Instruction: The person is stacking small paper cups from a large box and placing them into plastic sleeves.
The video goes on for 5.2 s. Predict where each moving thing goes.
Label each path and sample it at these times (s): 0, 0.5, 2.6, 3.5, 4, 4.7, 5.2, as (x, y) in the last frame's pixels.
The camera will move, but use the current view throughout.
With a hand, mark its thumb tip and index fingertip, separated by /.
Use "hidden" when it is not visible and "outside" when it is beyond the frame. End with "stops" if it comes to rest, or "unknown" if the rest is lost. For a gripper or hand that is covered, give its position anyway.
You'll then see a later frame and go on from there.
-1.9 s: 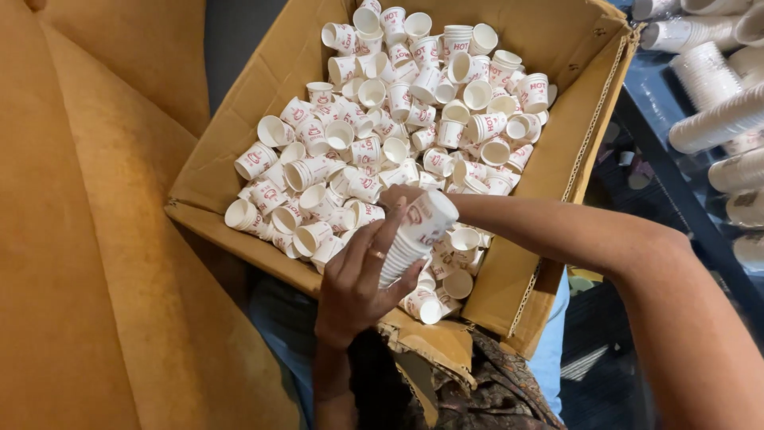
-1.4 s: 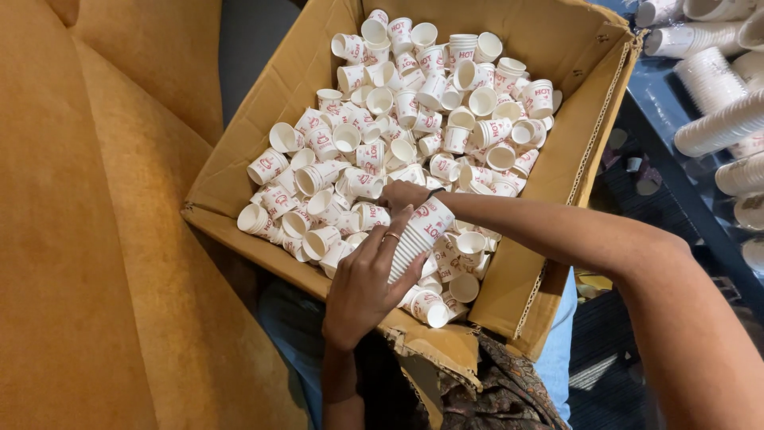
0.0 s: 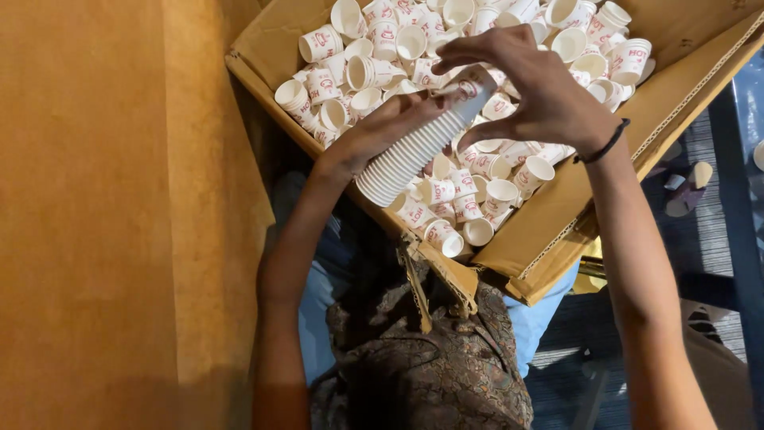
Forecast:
tall stack of white paper cups: (420, 141) (407, 113) (409, 148) (452, 167) (447, 178) (439, 156) (444, 157)
clear plastic sleeve: hidden hidden hidden (587, 26) (539, 65) (445, 110) (435, 95)
left hand: (431, 104)/(427, 106) (404, 81)/(433, 88) (383, 97)/(435, 112) (451, 131)/(489, 156) (448, 127)/(483, 116) (427, 109)/(428, 121) (417, 84)/(416, 53)
right hand: (463, 145)/(442, 63) (552, 69)/(574, 32) unknown

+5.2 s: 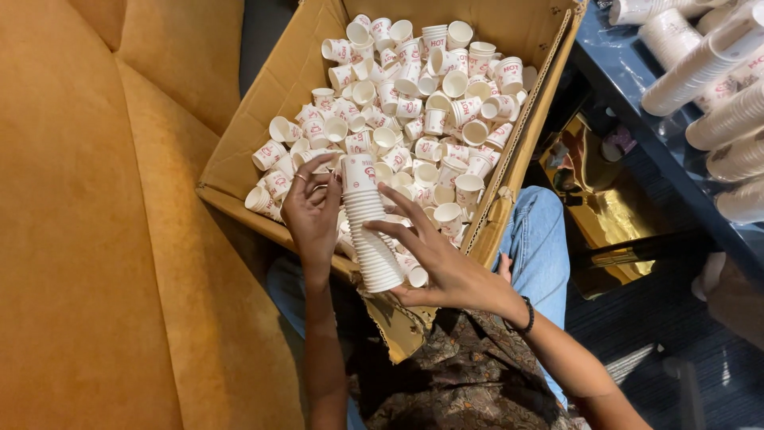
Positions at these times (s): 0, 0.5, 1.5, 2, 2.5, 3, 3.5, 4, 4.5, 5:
tall stack of white paper cups: (370, 223) (377, 221) (388, 221) (396, 198) (402, 215) (398, 220) (398, 220) (415, 220) (511, 274) outside
clear plastic sleeve: (356, 179) (355, 181) (361, 162) (393, 194) (405, 221) (398, 222) (398, 222) (415, 220) (512, 272) outside
left hand: (338, 177)/(329, 157) (336, 183)/(333, 170) (345, 209)/(337, 196) (398, 267)/(399, 255) (395, 274)/(386, 241) (379, 243)/(392, 208) (378, 243)/(386, 208) (397, 272)/(421, 240) (477, 328)/(488, 308) (283, 378)/(287, 376)
right hand: (387, 301)/(368, 226) (410, 266)/(385, 218) (399, 276)/(402, 196) (420, 236)/(438, 208) (426, 232)/(421, 210) (429, 253)/(420, 235) (420, 275)/(417, 261) (415, 267)/(427, 247) (493, 315)/(485, 246) outside

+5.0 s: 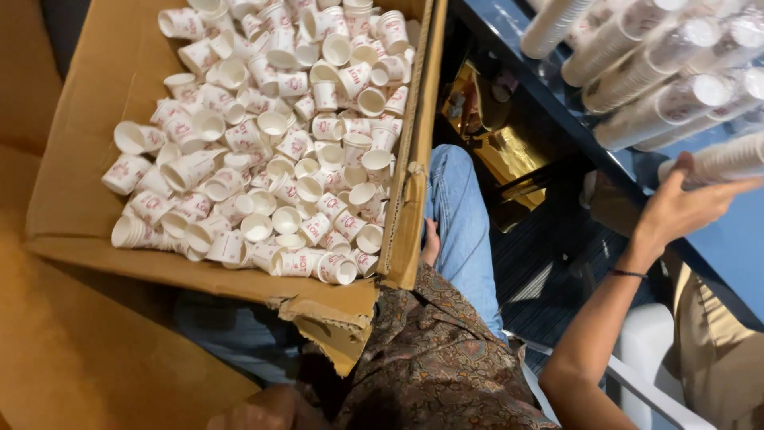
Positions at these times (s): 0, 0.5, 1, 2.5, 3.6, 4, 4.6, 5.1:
short stack of white paper cups: hidden hidden hidden (250, 192) (199, 197) (215, 197) (213, 197) (232, 203)
left hand: (243, 415)/(247, 410) (258, 405)/(282, 398) (291, 208)/(272, 194) (262, 201)/(218, 178) (222, 207)/(165, 195) (236, 206)/(187, 183) (231, 205)/(172, 182) (242, 204)/(208, 192)
right hand: (695, 171)/(756, 180) (593, 112)/(579, 105) (366, 136)/(355, 116) (279, 196)/(237, 169) (219, 146)/(229, 165) (304, 216)/(279, 188) (241, 166)/(211, 159) (315, 157)/(291, 159)

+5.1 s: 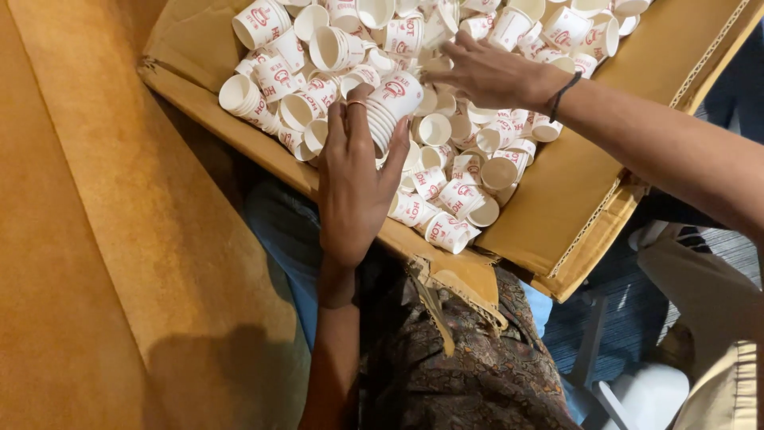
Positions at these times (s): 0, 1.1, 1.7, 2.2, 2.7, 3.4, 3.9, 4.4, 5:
short stack of white paper cups: (389, 112) (396, 114) (405, 126) (411, 116) (346, 93) (396, 125) (376, 124) (373, 126) (389, 118)
left hand: (405, 121)/(364, 85) (414, 128)/(372, 88) (423, 140)/(384, 111) (430, 132)/(384, 88) (368, 106)/(323, 81) (408, 139)/(375, 111) (396, 141)/(369, 111) (401, 122)/(383, 67) (413, 123)/(384, 69)
right hand: (447, 88)/(421, 77) (487, 76)/(465, 55) outside outside (442, 152)/(415, 122) (431, 137)/(437, 101) (407, 123)/(384, 115) (405, 131)/(389, 97) (454, 115)/(398, 56)

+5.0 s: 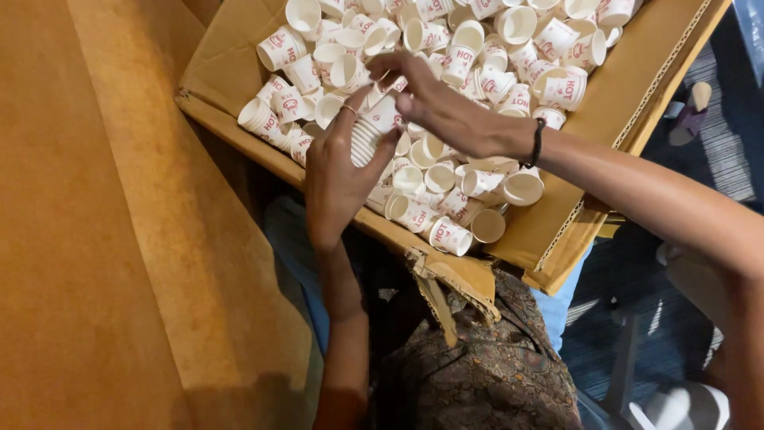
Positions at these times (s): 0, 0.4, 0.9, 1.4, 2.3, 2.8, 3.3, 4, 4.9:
short stack of white paper cups: (374, 129) (376, 134) (372, 140) (374, 131) (376, 131) (385, 139) (400, 141) (388, 141) (381, 128)
white paper cup with red print: hidden hidden hidden hidden (430, 81) (396, 116) hidden hidden hidden
left hand: (395, 132)/(367, 87) (392, 135)/(366, 106) (404, 143)/(363, 93) (391, 135)/(361, 110) (391, 136)/(359, 82) (407, 148)/(372, 79) (412, 149)/(385, 113) (413, 154)/(369, 85) (407, 141)/(367, 102)
right hand: (415, 119)/(376, 75) (456, 153)/(455, 142) (404, 138)/(370, 98) (496, 177)/(490, 145) (429, 53)/(426, 44) (401, 115)/(392, 94) (492, 148)/(457, 136) (410, 137)/(381, 77) (412, 98)/(388, 75)

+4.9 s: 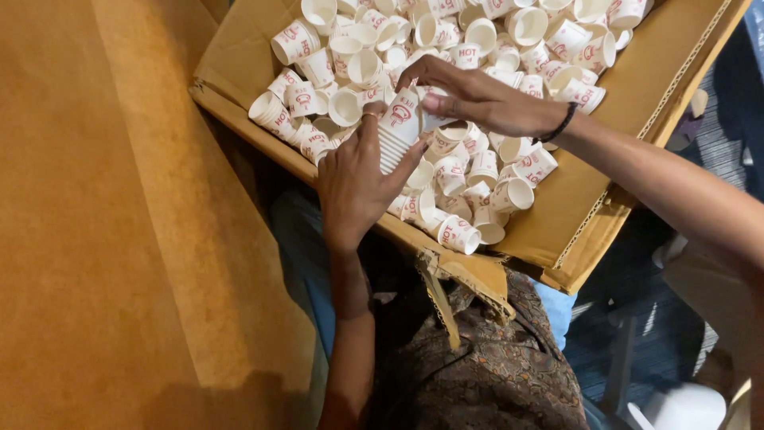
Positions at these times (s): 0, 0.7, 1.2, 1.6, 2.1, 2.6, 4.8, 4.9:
short stack of white paper cups: (396, 131) (415, 140) (410, 133) (406, 129) (393, 142) (397, 158) (405, 148) (404, 147)
white paper cup with red print: hidden hidden hidden hidden (429, 75) (427, 94) hidden hidden
left hand: (423, 145)/(383, 104) (430, 150)/(400, 115) (423, 144)/(392, 116) (403, 124)/(390, 112) (408, 141)/(385, 102) (395, 135)/(397, 95) (397, 124)/(386, 98) (393, 122)/(380, 99)
right hand: (431, 103)/(406, 78) (441, 115)/(436, 96) (458, 160)/(469, 157) (444, 146)/(435, 94) (429, 116)/(425, 124) (437, 99)/(431, 113) (456, 65)/(446, 34) (458, 65)/(452, 40)

